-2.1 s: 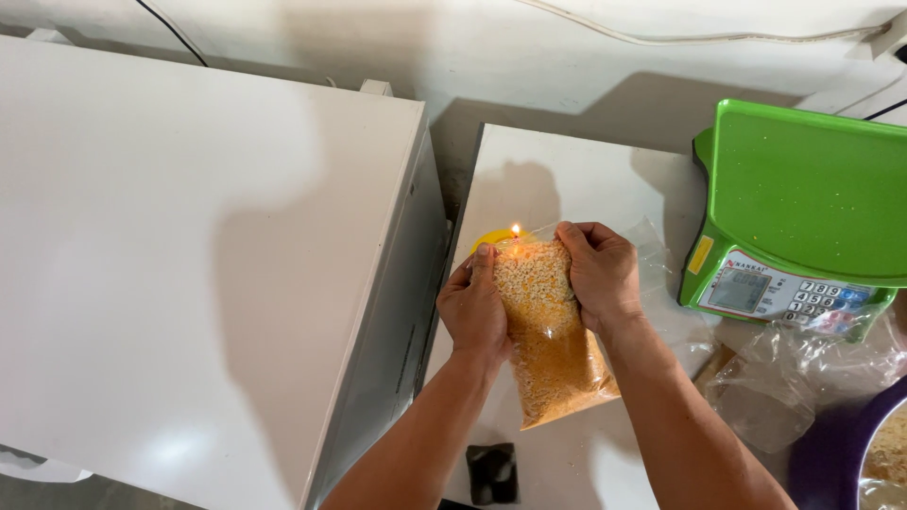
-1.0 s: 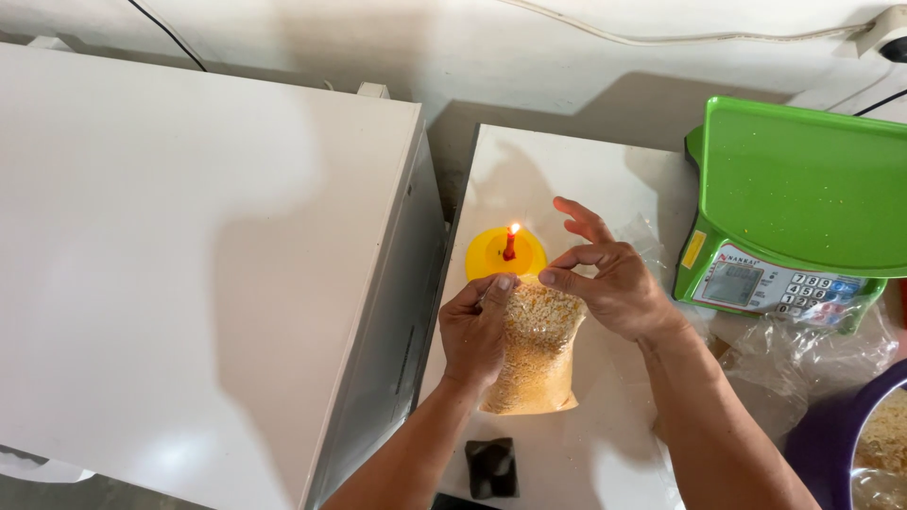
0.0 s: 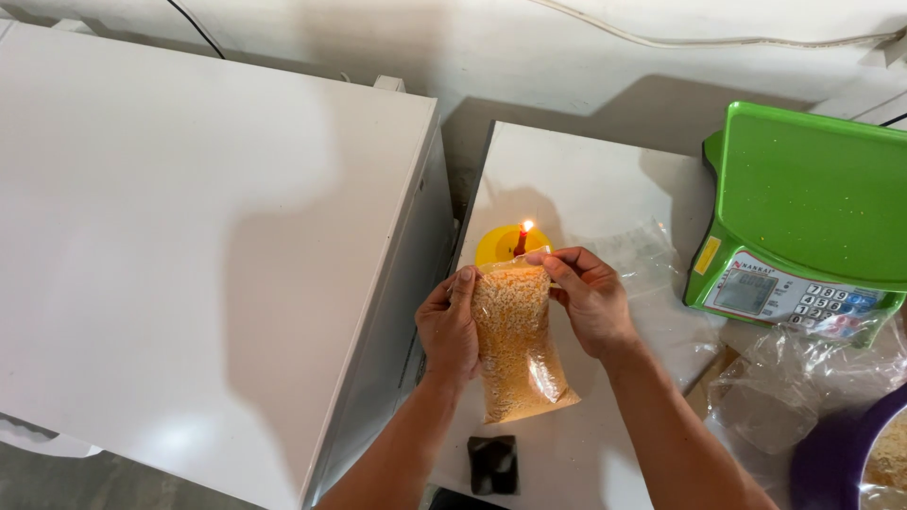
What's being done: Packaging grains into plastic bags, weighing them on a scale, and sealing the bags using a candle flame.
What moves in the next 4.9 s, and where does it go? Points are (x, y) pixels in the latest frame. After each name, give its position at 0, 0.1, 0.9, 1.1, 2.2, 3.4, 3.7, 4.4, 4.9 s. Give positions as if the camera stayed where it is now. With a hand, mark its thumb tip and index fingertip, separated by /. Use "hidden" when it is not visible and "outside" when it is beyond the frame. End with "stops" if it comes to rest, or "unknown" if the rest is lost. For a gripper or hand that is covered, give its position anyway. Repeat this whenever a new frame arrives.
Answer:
clear plastic bag of yellow grains: (519, 337) (519, 337) (520, 336) (519, 336) (547, 347) (539, 327) (540, 325) (541, 320) (549, 321)
left hand: (464, 273)/(478, 274) (461, 271)/(475, 273) (452, 277)/(466, 277) (451, 277)/(465, 277) (491, 277)/(506, 277) (491, 257)/(506, 259) (488, 252)/(503, 253) (482, 249)/(497, 250) (496, 247)/(511, 247)
right hand: (550, 260)/(540, 259) (547, 257)/(540, 257) (532, 244)/(522, 253) (531, 241)/(522, 253) (578, 247)/(565, 243) (564, 246)/(555, 248) (562, 235)/(550, 240) (555, 228)/(544, 235) (567, 228)/(558, 239)

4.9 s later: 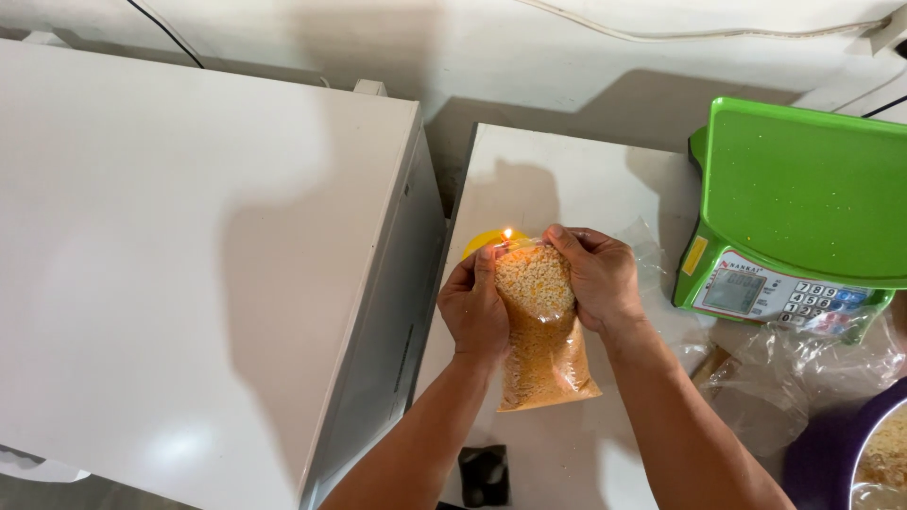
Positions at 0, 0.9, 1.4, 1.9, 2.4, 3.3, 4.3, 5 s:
clear plastic bag of yellow grains: (541, 324) (554, 359) (555, 372) (554, 356) (560, 344) (564, 319) (576, 321) (566, 318)
left hand: (485, 250)/(501, 250) (545, 306)/(547, 296) (530, 314)/(533, 291) (498, 303)/(507, 292) (509, 279)/(523, 273) (496, 254)/(508, 253) (507, 255)/(518, 254) (499, 250)/(508, 251)
right hand: (557, 229)/(549, 240) (586, 290)/(574, 294) (585, 299)/(573, 301) (596, 280)/(585, 281) (604, 263)/(593, 267) (588, 227)/(578, 237) (600, 227)/(590, 238) (587, 222)/(578, 235)

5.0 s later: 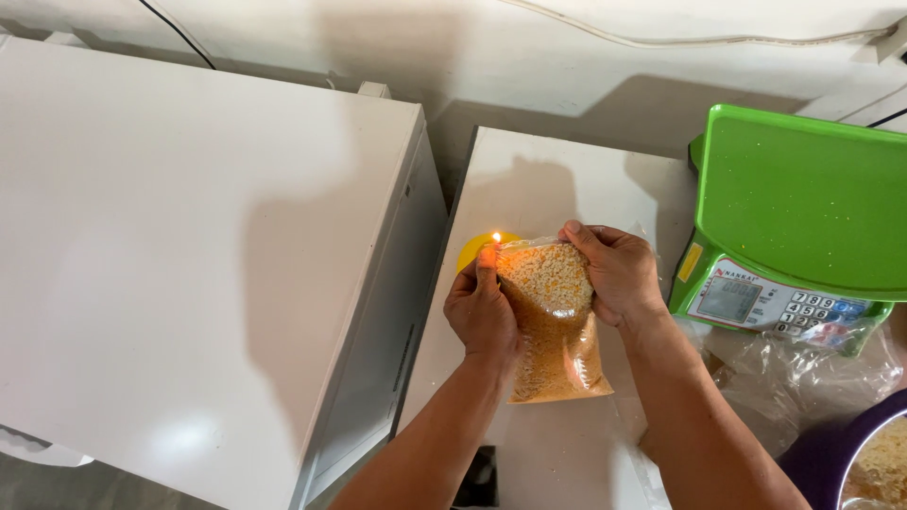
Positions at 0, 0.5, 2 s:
clear plastic bag of yellow grains: (551, 319) (539, 315) (555, 363)
left hand: (485, 250)/(496, 251) (468, 249)/(483, 254) (515, 309)/(513, 297)
right hand: (574, 224)/(565, 236) (560, 219)/(552, 232) (584, 280)/(571, 284)

